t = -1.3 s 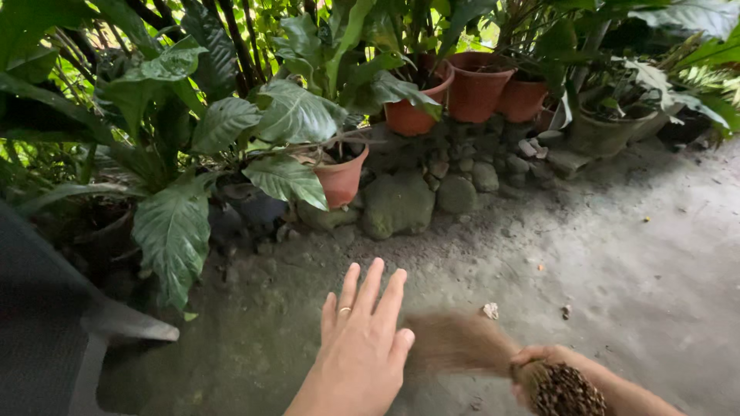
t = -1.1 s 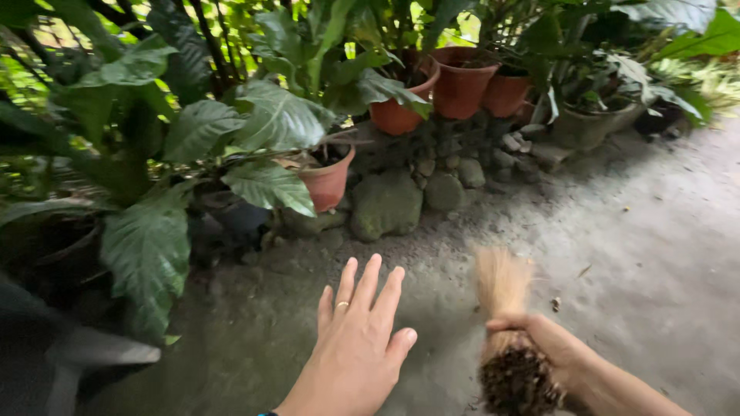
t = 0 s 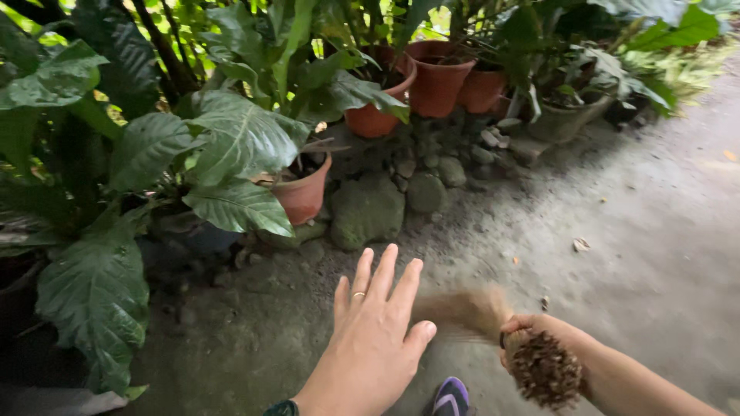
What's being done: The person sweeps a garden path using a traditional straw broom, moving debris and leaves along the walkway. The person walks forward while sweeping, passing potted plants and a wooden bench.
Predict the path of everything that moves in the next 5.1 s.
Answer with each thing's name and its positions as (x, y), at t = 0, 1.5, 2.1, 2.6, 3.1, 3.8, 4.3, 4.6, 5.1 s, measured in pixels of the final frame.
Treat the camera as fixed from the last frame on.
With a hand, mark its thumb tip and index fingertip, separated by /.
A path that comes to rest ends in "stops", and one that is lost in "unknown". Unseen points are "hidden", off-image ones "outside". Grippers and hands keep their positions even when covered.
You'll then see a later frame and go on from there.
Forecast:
straw hand broom: (503, 326) (499, 304) (527, 330) (495, 304) (486, 325) (518, 406) outside outside outside
left hand: (429, 329)/(413, 259) (469, 276)/(470, 218) (461, 258)/(489, 211) (472, 234)/(504, 193) (477, 235)/(511, 196) (520, 300)/(573, 263) outside/(639, 388) outside outside
right hand: (503, 325)/(502, 339) (504, 323)/(494, 335) (531, 348)/(509, 350) (487, 317)/(470, 318) (492, 331)/(481, 333) outside/(510, 414) outside outside outside

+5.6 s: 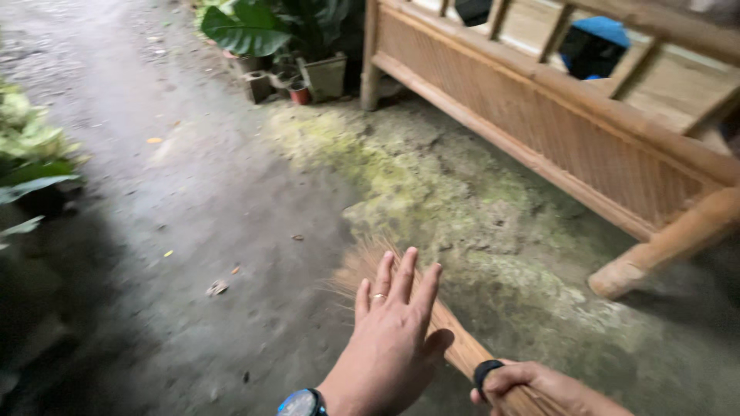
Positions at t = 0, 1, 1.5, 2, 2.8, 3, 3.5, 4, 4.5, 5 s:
straw hand broom: (457, 347) (475, 267) (443, 243) (457, 199) (405, 173) (382, 172) (371, 228) (321, 201) (289, 226) (303, 246)
left hand: (445, 339)/(434, 264) (468, 230)/(461, 181) (420, 204)/(414, 159) (390, 162)/(379, 124) (383, 132)/(356, 109) (367, 143)/(336, 120) (332, 173)/(292, 156) (309, 202)/(262, 193) (286, 211)/(232, 202) (265, 235)/(207, 231)
right hand: (491, 385)/(482, 392) (498, 286)/(488, 290) (447, 248)/(437, 249) (453, 201)/(448, 211) (400, 169)/(399, 177) (393, 170)/(394, 177) (382, 188)/(382, 194) (342, 196)/(346, 203) (296, 233)/(308, 236) (310, 237)/(316, 244)

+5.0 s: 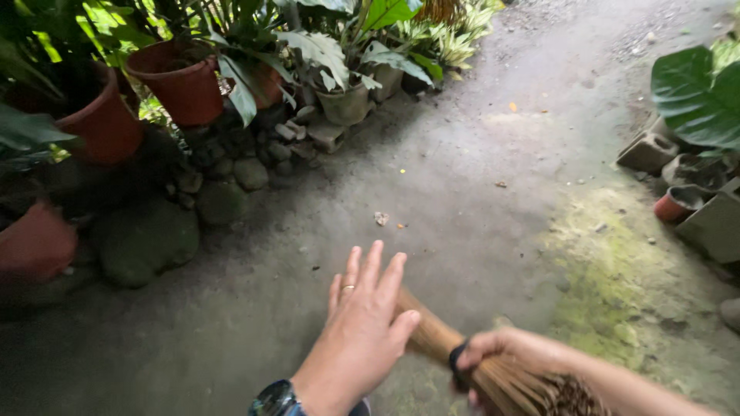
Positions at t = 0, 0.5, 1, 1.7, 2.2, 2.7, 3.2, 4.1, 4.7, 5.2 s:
straw hand broom: (457, 352) (465, 314) (403, 304) (411, 266) (365, 266) (340, 213) (352, 190) (409, 187) (388, 174) (404, 196)
left hand: (415, 318)/(399, 252) (376, 318)/(359, 254) (323, 307)/(304, 250) (295, 288)/(277, 236) (288, 250)/(268, 199) (298, 185)/(280, 152) (301, 180)/(281, 147) (315, 171)/(303, 139) (325, 167)/(315, 130) (357, 154)/(355, 117)
right hand: (471, 360)/(466, 371) (475, 335)/(478, 347) (402, 323)/(407, 329) (402, 274)/(404, 287) (356, 264)/(356, 278) (341, 214)/(340, 226) (355, 192)/(358, 203) (402, 195)/(405, 208) (380, 179)/(382, 189) (399, 198)/(399, 210)

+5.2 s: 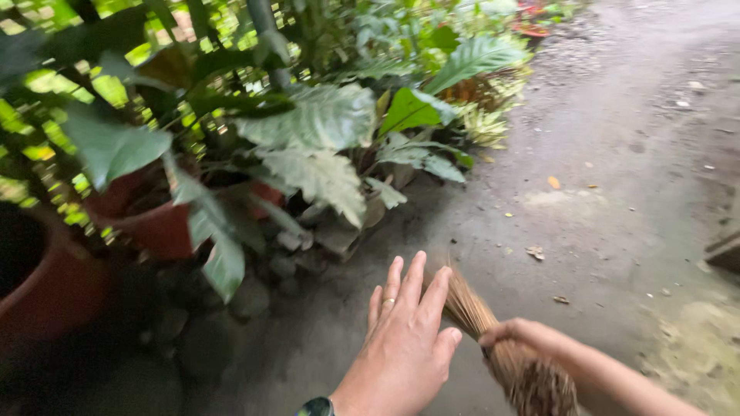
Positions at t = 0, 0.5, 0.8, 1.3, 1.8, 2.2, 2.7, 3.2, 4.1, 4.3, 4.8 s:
straw hand broom: (489, 335) (537, 378) (528, 315) (536, 312) (555, 303) (599, 356) (599, 374) (671, 348) outside outside outside
left hand: (453, 336)/(439, 270) (482, 293)/(497, 238) (494, 262)/(522, 211) (508, 233)/(538, 191) (519, 242)/(548, 199) (544, 264)/(571, 221) (562, 263)/(593, 221) (627, 268)/(661, 227) outside outside outside
right hand: (483, 340)/(484, 354) (584, 395)/(560, 381) (522, 349)/(513, 358) (563, 304)/(550, 297) (555, 309)/(543, 310) (595, 331)/(576, 331) (629, 355)/(608, 349) (660, 370)/(642, 371) outside outside outside

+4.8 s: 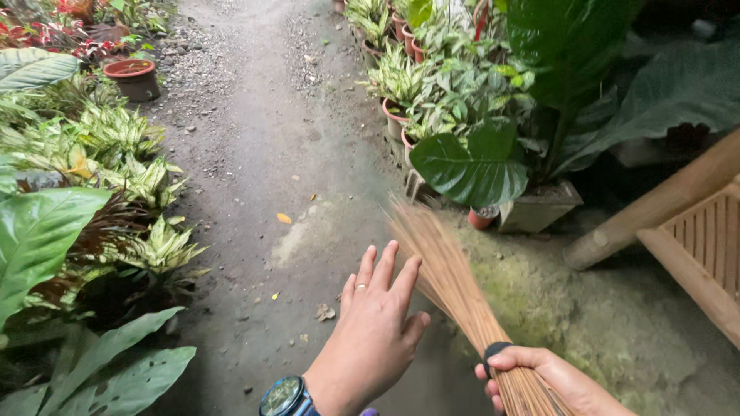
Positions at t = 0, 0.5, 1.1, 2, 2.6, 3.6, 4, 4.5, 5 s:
straw hand broom: (480, 329) (425, 293) (437, 257) (360, 309) outside outside outside outside (388, 408)
left hand: (422, 321)/(414, 253) (377, 291)/(362, 234) (354, 289)/(320, 245) outside outside outside outside outside outside
right hand: (497, 360)/(490, 370) (428, 293)/(424, 306) (428, 249)/(429, 261) (355, 321)/(359, 327) outside outside outside (430, 412)/outside outside

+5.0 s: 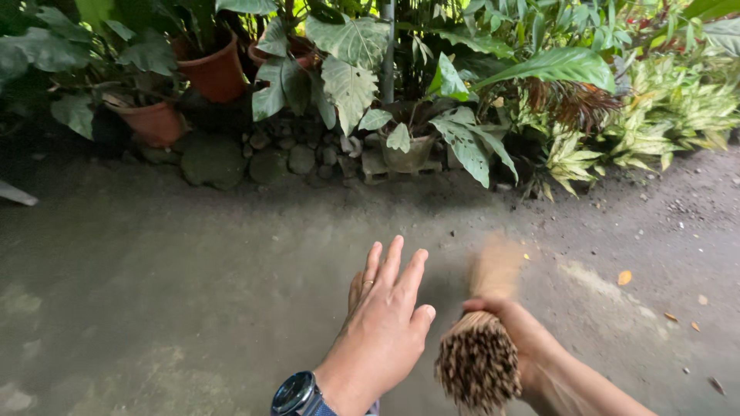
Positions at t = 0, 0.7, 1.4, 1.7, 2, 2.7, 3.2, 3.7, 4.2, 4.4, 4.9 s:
straw hand broom: (486, 318) (505, 258) (494, 221) (490, 207) (546, 240) (589, 232) (606, 246) (620, 260) (639, 249) (670, 277) (714, 263)
left hand: (426, 312)/(415, 254) (430, 226)/(426, 182) (432, 180)/(438, 145) (452, 173)/(461, 140) (489, 172)/(501, 138) (566, 159)/(576, 126) (595, 163)/(606, 132) (620, 164)/(636, 135) (666, 163)/(688, 138) (689, 164)/(719, 140) (729, 161)/outside
right hand: (467, 307)/(462, 317) (492, 255)/(491, 268) (485, 213)/(481, 222) (485, 200)/(477, 210) (550, 232)/(536, 244) (585, 228)/(572, 241) (604, 240)/(596, 247) (623, 256)/(617, 261) (644, 244)/(635, 249) (657, 270)/(654, 277) outside/(706, 261)

